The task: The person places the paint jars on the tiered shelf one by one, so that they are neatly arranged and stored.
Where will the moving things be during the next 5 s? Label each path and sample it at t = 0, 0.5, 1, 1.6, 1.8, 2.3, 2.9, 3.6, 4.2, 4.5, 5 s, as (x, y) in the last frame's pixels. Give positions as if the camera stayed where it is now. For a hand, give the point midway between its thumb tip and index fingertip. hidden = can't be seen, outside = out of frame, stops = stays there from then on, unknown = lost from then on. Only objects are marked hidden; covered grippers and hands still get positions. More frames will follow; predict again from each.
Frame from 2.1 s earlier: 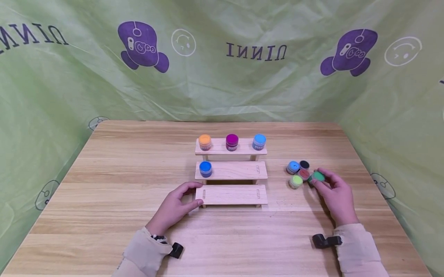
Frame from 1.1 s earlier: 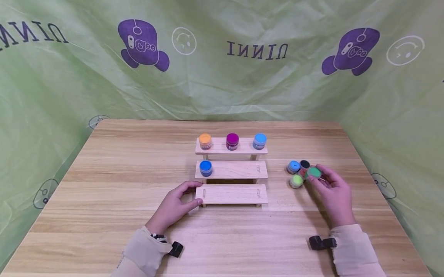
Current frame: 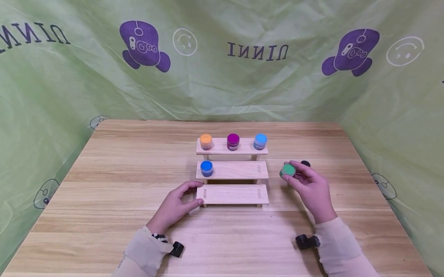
dark green paint jar: (288, 172) (274, 169) (256, 169) (244, 167) (241, 167) (237, 168) stops
right hand: (288, 170) (272, 169) (255, 169) (243, 168) (240, 168) (235, 168) (233, 169) (234, 169) (247, 171) (251, 171) (260, 173)

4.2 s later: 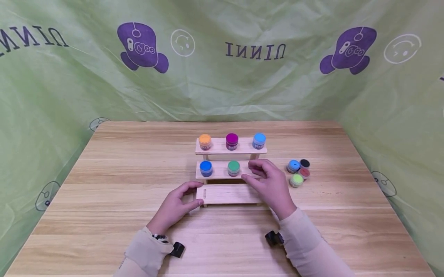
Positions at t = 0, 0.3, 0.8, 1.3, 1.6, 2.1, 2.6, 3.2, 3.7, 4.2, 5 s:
right hand: (246, 171) (250, 171) (260, 172) (269, 173) (276, 173) (286, 174) (295, 176) (300, 178) (300, 178) (295, 176) (295, 176)

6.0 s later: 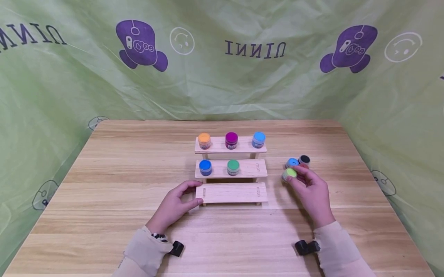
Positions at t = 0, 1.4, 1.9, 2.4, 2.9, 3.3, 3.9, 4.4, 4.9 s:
lime green paint jar: (289, 175) (277, 168) (271, 166) (267, 165) (263, 164) stops
right hand: (291, 172) (277, 165) (272, 163) (267, 163) (263, 162) (263, 163) (262, 163) (264, 162) (276, 160)

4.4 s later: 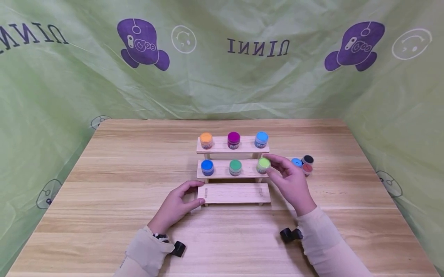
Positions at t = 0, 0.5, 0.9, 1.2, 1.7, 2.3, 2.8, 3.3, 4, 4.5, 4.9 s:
right hand: (267, 163) (279, 160) (289, 159) (296, 158) (304, 157) (311, 161) (308, 165) stops

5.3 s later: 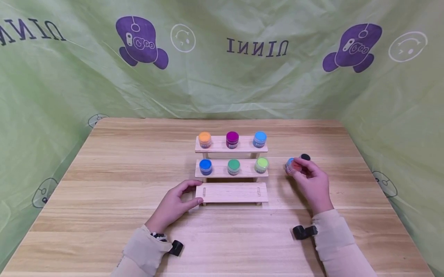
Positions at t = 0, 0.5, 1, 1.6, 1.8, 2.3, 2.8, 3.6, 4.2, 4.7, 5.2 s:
reddish-brown paint jar: (295, 167) (291, 167) (289, 167) (284, 169) (282, 169) (277, 172) (270, 177) (246, 187) (227, 189) (217, 190) (210, 191)
right hand: (293, 165) (290, 164) (291, 164) (287, 166) (286, 167) (278, 170) (271, 176) (244, 186) (225, 190) (214, 191) (207, 191)

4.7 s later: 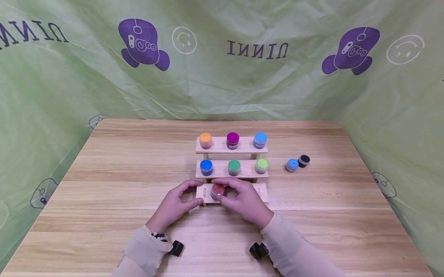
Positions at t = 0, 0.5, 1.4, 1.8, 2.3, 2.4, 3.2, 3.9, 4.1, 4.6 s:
right hand: (214, 191) (207, 191) (209, 191) (216, 192) (226, 194) (229, 194) (252, 190) (270, 184) (272, 182) (282, 175)

